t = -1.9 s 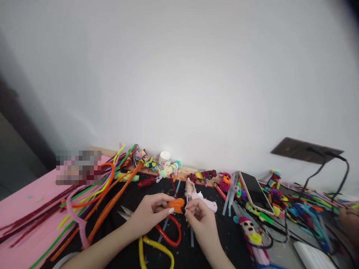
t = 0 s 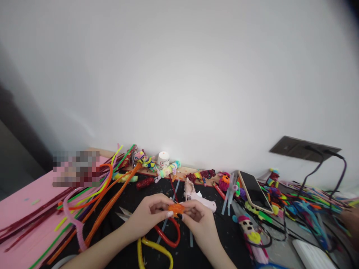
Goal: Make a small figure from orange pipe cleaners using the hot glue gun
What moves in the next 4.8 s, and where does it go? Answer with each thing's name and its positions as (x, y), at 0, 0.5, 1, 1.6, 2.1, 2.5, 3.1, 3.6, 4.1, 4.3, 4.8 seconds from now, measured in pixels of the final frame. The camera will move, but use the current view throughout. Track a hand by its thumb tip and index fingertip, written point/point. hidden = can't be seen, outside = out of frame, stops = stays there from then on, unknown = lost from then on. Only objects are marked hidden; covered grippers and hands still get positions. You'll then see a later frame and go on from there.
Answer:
orange pipe cleaner figure: (176, 208) (177, 209) (177, 213) (175, 207) (172, 205) (172, 204) (171, 203) (163, 193) stops
pale pink hot glue gun: (194, 195) (194, 195) (194, 195) (194, 195) (194, 195) (194, 195) (194, 195) (191, 196) (194, 199) (195, 201) (191, 202)
left hand: (173, 214)/(175, 208) (172, 212)/(175, 207) (173, 214)/(174, 214) (173, 217)/(174, 205) (171, 213)/(166, 210) (170, 212)/(165, 210) (170, 210)/(165, 208) (164, 198)/(155, 197) (163, 196)/(155, 194) (163, 196)/(156, 193) (163, 197)/(159, 193)
right hand: (178, 215)/(181, 207) (178, 213)/(180, 205) (178, 214)/(180, 212) (182, 216)/(179, 201) (183, 219)/(178, 211) (184, 218)/(180, 215) (186, 216)/(181, 212) (203, 210)/(198, 192) unknown

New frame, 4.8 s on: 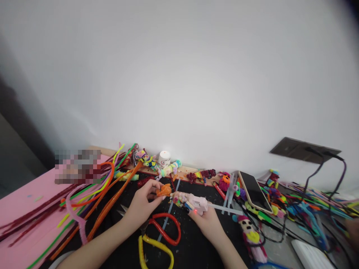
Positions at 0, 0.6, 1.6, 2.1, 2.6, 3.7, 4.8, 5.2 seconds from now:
pale pink hot glue gun: (192, 201) (193, 201) (197, 197) (196, 194) (196, 194) (196, 194) (191, 204) (189, 205)
left hand: (164, 196)/(160, 192) (164, 196)/(160, 193) (167, 198)/(161, 192) (169, 198)/(167, 182) (168, 197)/(168, 184) (167, 201)/(172, 187) (165, 195)/(167, 184) (165, 197)/(169, 186)
right hand: (188, 209)/(183, 200) (189, 209)/(183, 199) (193, 203)/(189, 199) (195, 201)/(193, 198) (195, 200)/(194, 200) (195, 200)/(193, 201) (190, 210)/(194, 217) (189, 211)/(191, 217)

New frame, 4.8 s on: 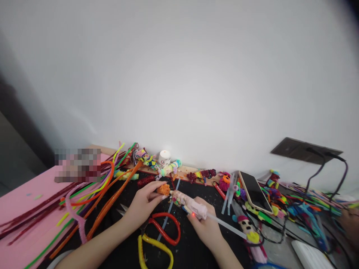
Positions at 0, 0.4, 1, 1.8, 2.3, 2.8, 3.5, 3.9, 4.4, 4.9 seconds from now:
right hand: (190, 210)/(194, 217) (188, 210)/(191, 217) (190, 211)/(191, 216) (187, 211)/(187, 214) (187, 212)/(188, 215) (187, 212)/(187, 215) (187, 210)/(191, 216) stops

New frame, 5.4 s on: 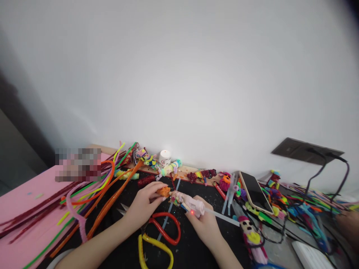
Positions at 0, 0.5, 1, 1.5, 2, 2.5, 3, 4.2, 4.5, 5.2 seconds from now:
orange pipe cleaner figure: (164, 192) (163, 191) (164, 191) (166, 191) (165, 189) (156, 178) (159, 182) (162, 186) (163, 188) (168, 196)
pale pink hot glue gun: (190, 203) (190, 202) (195, 199) (195, 195) (190, 195) (189, 195) (192, 189) stops
short orange pipe cleaner piece: (174, 177) (174, 177) (174, 177) (174, 177) (174, 177) (174, 177) (174, 177) (177, 171) (179, 188) (170, 201)
left hand: (164, 196)/(169, 188) (164, 196)/(168, 187) (165, 195)/(168, 186) (167, 196)/(169, 184) (168, 195)/(169, 185) (159, 182)/(158, 174) (162, 185)/(161, 177) (166, 189)/(168, 185) (165, 187)/(168, 186) (168, 193)/(168, 196)
right hand: (188, 210)/(192, 215) (189, 209)/(192, 214) (192, 205)/(194, 210) (195, 201)/(194, 199) (197, 207)/(194, 192) (202, 209)/(196, 189) (189, 198)/(182, 189) (182, 173)/(175, 168) (183, 184)/(182, 182) (177, 199)/(176, 200)

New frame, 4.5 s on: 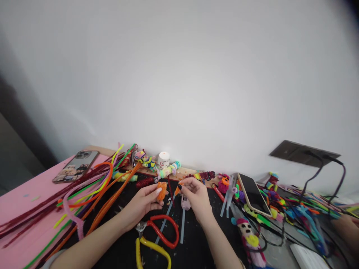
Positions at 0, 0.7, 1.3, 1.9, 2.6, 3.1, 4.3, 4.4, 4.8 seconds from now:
orange pipe cleaner figure: (162, 191) (166, 198) (165, 202) (161, 193) (159, 187) (157, 186) (164, 188) stops
pale pink hot glue gun: (186, 201) (186, 201) (186, 201) (186, 201) (188, 197) (193, 194) (194, 200) stops
short orange pipe cleaner piece: (177, 191) (168, 204) (168, 207) (174, 197) (167, 211) stops
left hand: (163, 190)/(166, 188) (166, 195)/(166, 198) (168, 197)/(164, 203) (162, 188)/(159, 194) (155, 184)/(160, 185) (155, 184)/(159, 186) (163, 191)/(164, 187) (163, 192)/(165, 187) (161, 188)/(164, 190)
right hand: (181, 187)/(181, 184) (175, 202)/(174, 203) (174, 203)/(173, 206) (182, 196)/(179, 198) (199, 211)/(194, 193) (195, 202)/(193, 192) (191, 206)/(189, 207) stops

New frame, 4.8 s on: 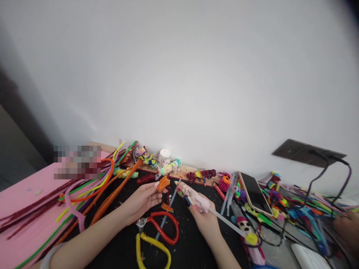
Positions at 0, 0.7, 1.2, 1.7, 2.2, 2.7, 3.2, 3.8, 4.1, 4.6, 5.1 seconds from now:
pale pink hot glue gun: (195, 198) (191, 201) (189, 201) (188, 201) (189, 199) (188, 200) (189, 200) (192, 195) (190, 194) (187, 189) (187, 189)
left hand: (162, 185)/(165, 187) (162, 184)/(164, 182) (164, 194)/(166, 184) (163, 194)/(166, 187) (162, 193)/(164, 186) (162, 193)/(165, 187) (162, 193)/(165, 187) (163, 191)/(162, 183) (161, 186)/(159, 179) (162, 187)/(160, 180) (164, 189)/(161, 181)
right hand: (192, 203)/(189, 204) (188, 206)/(186, 208) (188, 208)/(186, 212) (187, 208)/(186, 211) (188, 206)/(184, 205) (187, 207)/(186, 211) (188, 207)/(188, 212) (193, 201)/(190, 200) (200, 204)/(193, 190) (182, 209)/(179, 204) (179, 208)/(173, 210)

